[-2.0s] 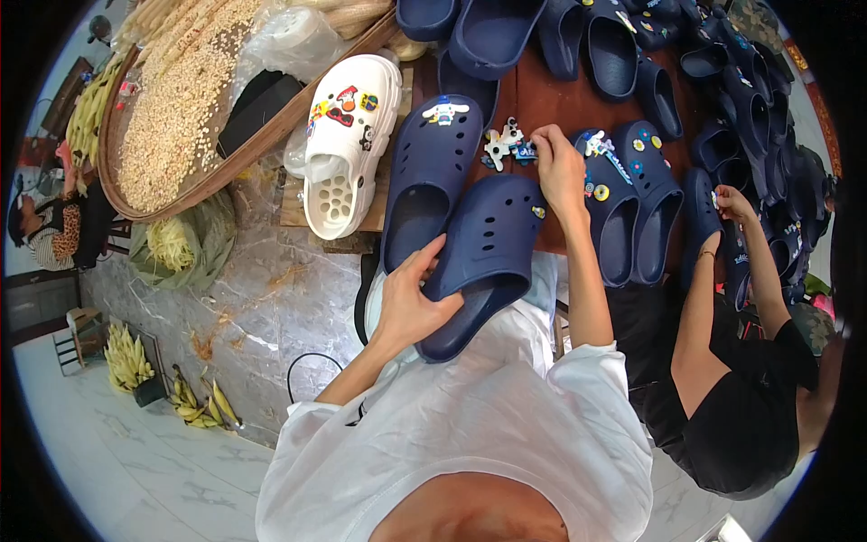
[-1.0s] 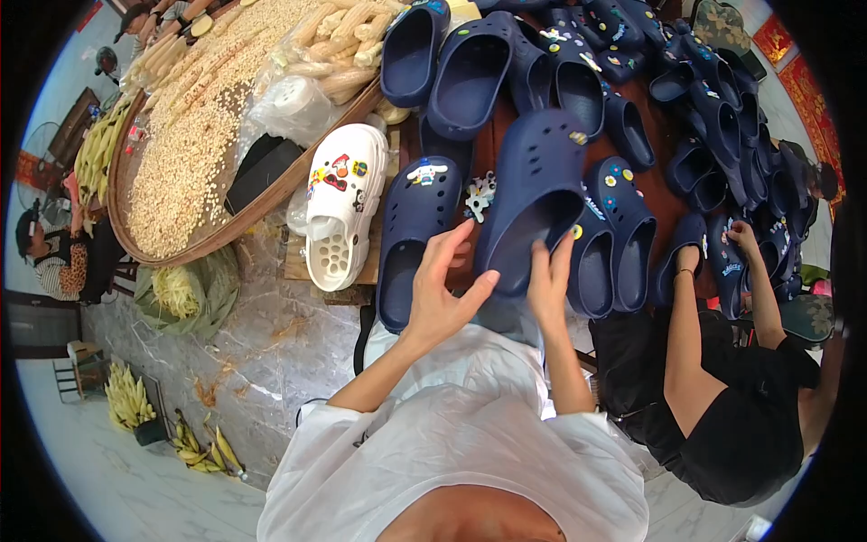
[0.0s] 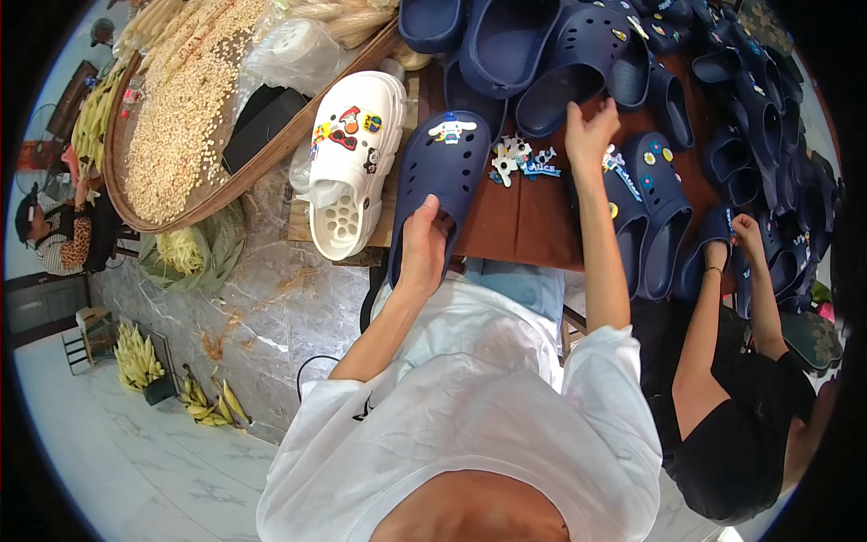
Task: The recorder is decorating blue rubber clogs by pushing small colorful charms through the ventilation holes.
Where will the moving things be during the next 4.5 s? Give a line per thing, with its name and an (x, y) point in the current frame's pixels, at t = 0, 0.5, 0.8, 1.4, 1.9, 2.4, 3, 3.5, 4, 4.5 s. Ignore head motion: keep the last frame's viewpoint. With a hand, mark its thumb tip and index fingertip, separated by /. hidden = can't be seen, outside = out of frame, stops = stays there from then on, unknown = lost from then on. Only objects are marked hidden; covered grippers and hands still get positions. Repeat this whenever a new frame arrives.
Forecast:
navy clog with one small yellow charm: (572, 70) (556, 86) stops
navy clog with white bunny charm: (439, 187) (447, 227) (451, 256) (453, 257) (453, 256) (450, 254) stops
left hand: (427, 197)/(443, 182) (432, 234)/(453, 217) (443, 263)/(457, 245) (448, 269)/(454, 241) (447, 267)/(459, 241) (446, 268)/(462, 239) (449, 279)/(468, 245) (446, 275)/(468, 240) (441, 277)/(462, 247) (446, 267)/(462, 247)
right hand: (567, 102)/(600, 95) (475, 177)/(476, 148) (471, 218)/(474, 192) (505, 186)/(502, 169) (502, 176)/(504, 167) (508, 233)/(504, 224) (503, 236)/(503, 226) (507, 240)/(504, 229) (505, 235)/(503, 227) (510, 216)/(509, 208)

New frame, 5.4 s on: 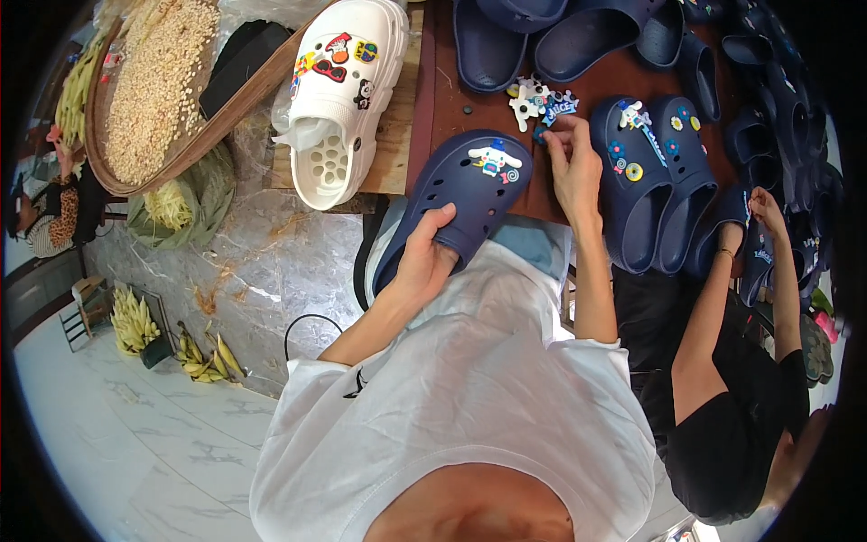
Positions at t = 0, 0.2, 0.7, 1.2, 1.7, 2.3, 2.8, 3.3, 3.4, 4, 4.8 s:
swirl lollipop charm: (509, 175) (510, 174) (511, 171) (508, 182) (502, 173) (491, 167) (497, 158) (500, 159) (500, 161) (508, 166) (497, 160)
blue flower charm: (540, 134) (540, 140) (504, 198) (500, 204) (492, 192) (484, 187) (491, 178) (494, 178) (493, 180) (500, 187) (491, 180)
swirl lollipop charm with pink bow: hidden hidden hidden hidden hidden hidden (544, 122) (493, 202) (492, 204) (497, 208) (490, 202)
left hand: (449, 205)/(460, 188) (451, 207)/(463, 187) (461, 224)/(473, 193) (452, 248)/(467, 233) (448, 233)/(462, 204) (445, 225)/(449, 189) (447, 199)/(454, 184) (442, 198)/(457, 186) (444, 201)/(458, 189) (457, 214)/(464, 199) (454, 226)/(460, 209)
right hand: (550, 134)/(556, 125) (549, 141)/(551, 135) (508, 200)/(509, 189) (501, 203)/(512, 190) (494, 192)/(514, 179) (545, 120)/(543, 101) (545, 130)/(549, 120) (495, 204)/(499, 199) (494, 206)/(500, 200) (496, 209)/(509, 204) (546, 136)/(550, 115)

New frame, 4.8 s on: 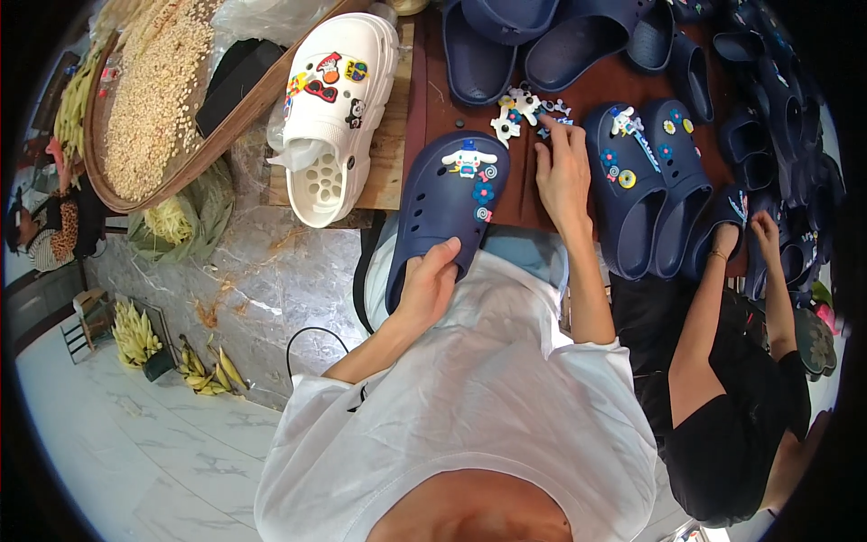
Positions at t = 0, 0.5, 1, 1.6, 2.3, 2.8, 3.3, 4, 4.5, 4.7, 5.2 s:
swirl lollipop charm: (489, 172) (488, 174) (486, 177) (485, 177) (487, 174) (486, 177) (489, 177) (487, 182) stops
blue flower charm: (484, 192) (483, 194) (480, 198) (478, 198) (481, 193) (480, 196) (482, 197) (479, 202) stops
swirl lollipop charm with pink bow: (484, 214) (482, 215) (479, 218) (479, 218) (481, 214) (480, 218) (480, 218) (477, 222) stops
small lavender charm: hidden hidden hidden hidden hidden (533, 117) (479, 238) (471, 239) stops
white bunny charm: (505, 127) (505, 127) (503, 145) (495, 155) stops
left hand: (449, 239)/(454, 222) (429, 229)/(443, 205) (429, 228)/(442, 205) (427, 230)/(437, 207) (429, 228)/(441, 207) (456, 237)/(453, 214) (460, 243)/(455, 217) (471, 248)/(464, 230) (470, 248)/(454, 225) (466, 252)/(451, 225) (428, 242)/(435, 218)
right hand: (538, 146)/(541, 125) (524, 124)/(524, 112) (522, 151)/(530, 141) (516, 128)/(529, 110) (538, 101)/(550, 96) (539, 125)/(543, 118) (486, 237)/(479, 232) (478, 240)/(478, 235) (472, 244)/(481, 239) (474, 246)/(481, 242) (513, 131)/(516, 122)

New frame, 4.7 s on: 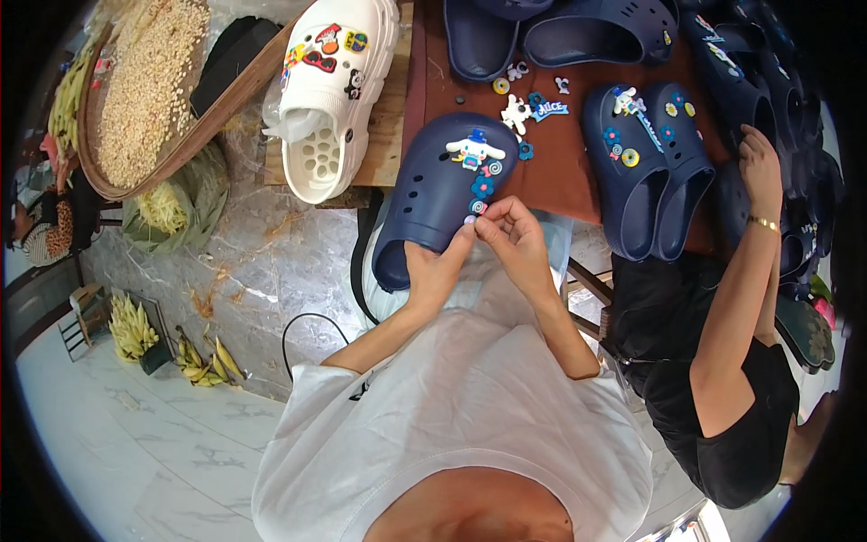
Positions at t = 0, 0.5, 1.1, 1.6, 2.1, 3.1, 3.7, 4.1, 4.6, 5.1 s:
navy clog with white bunny charm: (440, 192) (445, 190) (447, 197) (424, 218) (422, 221) (431, 228) (424, 235) (417, 236) (409, 237) (409, 230)
swirl lollipop charm: (493, 168) (494, 162) (508, 180) hidden hidden hidden hidden hidden hidden hidden
blue flower charm: (482, 187) (484, 182) (494, 196) hidden hidden (499, 228) (500, 232) hidden hidden hidden
yellow ring charm: (500, 85) (500, 85) (518, 93) (481, 180) (483, 192) (483, 194) (485, 205) (478, 209) stops
left hand: (468, 229)/(451, 202) (429, 218)/(436, 195) (419, 206)/(438, 184) (439, 225)/(452, 197) (441, 231)/(450, 201) (435, 224)/(455, 202) (441, 242)/(460, 218) (446, 257)/(453, 220) (446, 283)/(447, 236) (441, 277)/(441, 223)
right hand: (476, 223)/(482, 219) (515, 108)/(518, 99) (513, 108)/(518, 92) (485, 196)/(489, 170) (475, 205)/(501, 190) (487, 188)/(498, 182) (493, 199)/(497, 195) (487, 205)/(492, 200) (485, 209)/(492, 204) (483, 205)/(497, 166)

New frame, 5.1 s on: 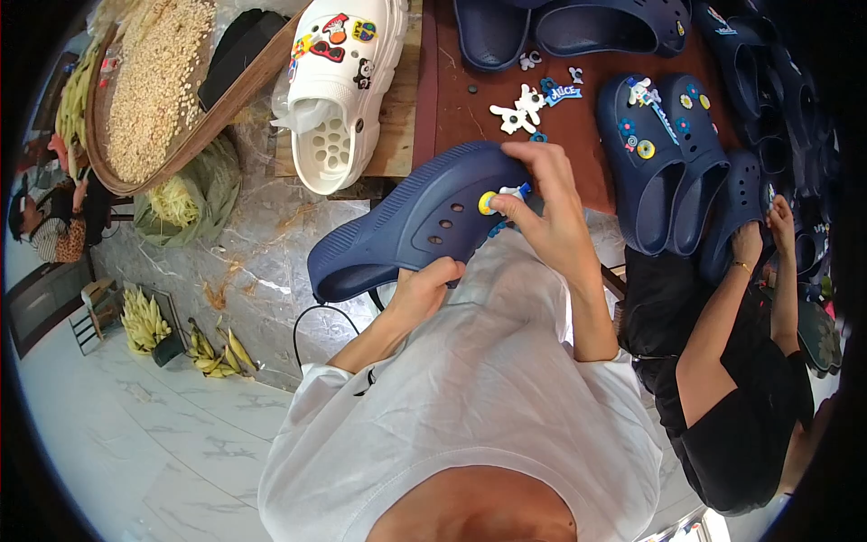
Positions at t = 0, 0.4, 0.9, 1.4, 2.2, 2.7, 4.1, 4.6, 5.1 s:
navy clog with white bunny charm: (421, 222) (420, 221) (436, 214) (440, 210) (436, 221) (449, 215) (450, 200) stops
yellow ring charm: (488, 203) (470, 194) (474, 195) (479, 193) (475, 195) (475, 191) hidden hidden hidden
pale blue mouse-shaped charm: (530, 60) (530, 60) (530, 60) (530, 60) (530, 60) (530, 60) (473, 191) stops
left hand: (453, 270)/(453, 215) (437, 256)/(445, 210) (440, 248)/(448, 206) (448, 237)/(461, 200) (455, 246)/(466, 206) (444, 231)/(456, 198) (470, 196)/(470, 184) (467, 198)/(463, 187) (465, 196)/(463, 184)
right hand: (496, 197)/(509, 157) (483, 187)/(485, 150) (518, 122)/(520, 101) (500, 200)/(507, 171) (481, 211)/(483, 188) (546, 104)/(545, 90) (486, 209)/(490, 188) (488, 202)/(484, 190) (490, 190)/(484, 181)

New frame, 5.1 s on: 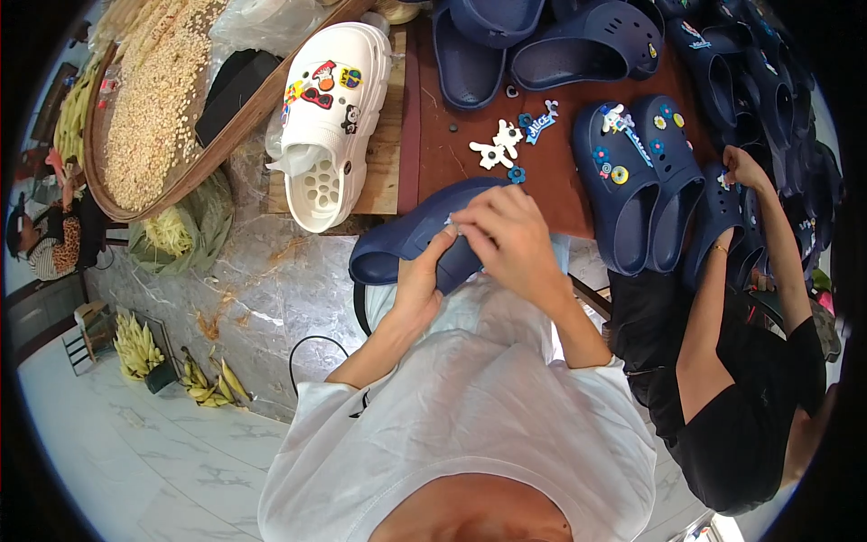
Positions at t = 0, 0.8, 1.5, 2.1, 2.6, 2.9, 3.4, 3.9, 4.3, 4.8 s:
pale blue mouse-shaped charm: (451, 221) (458, 222) (467, 221) (465, 220) (463, 219) (462, 219) (463, 220) (467, 220) (472, 218) (472, 225)
blue flower charm: (524, 121) (524, 122) (528, 121) (494, 173) (456, 230) (455, 228) (453, 225) (455, 228) stops
small round gray-blue charm: (512, 91) (512, 91) (512, 91) (512, 91) (512, 91) (512, 91) (512, 91) (512, 92) (494, 132) (460, 208)
left hand: (449, 229)/(447, 217) (418, 229)/(441, 223) (428, 231)/(448, 222) (447, 232)/(452, 219) (453, 232)/(450, 217) (452, 230)/(450, 218) (455, 229)/(452, 211) (445, 230)/(448, 218) (425, 232)/(442, 222) (430, 238)/(442, 228)
right hand: (472, 223)/(466, 215) (531, 118)/(530, 108) (533, 120)/(532, 110) (466, 234)/(462, 221) (471, 238)/(471, 226) (468, 237)/(466, 226) (486, 211)/(480, 200) (521, 105)/(517, 87) (511, 103)/(518, 97) (468, 207)/(468, 199)

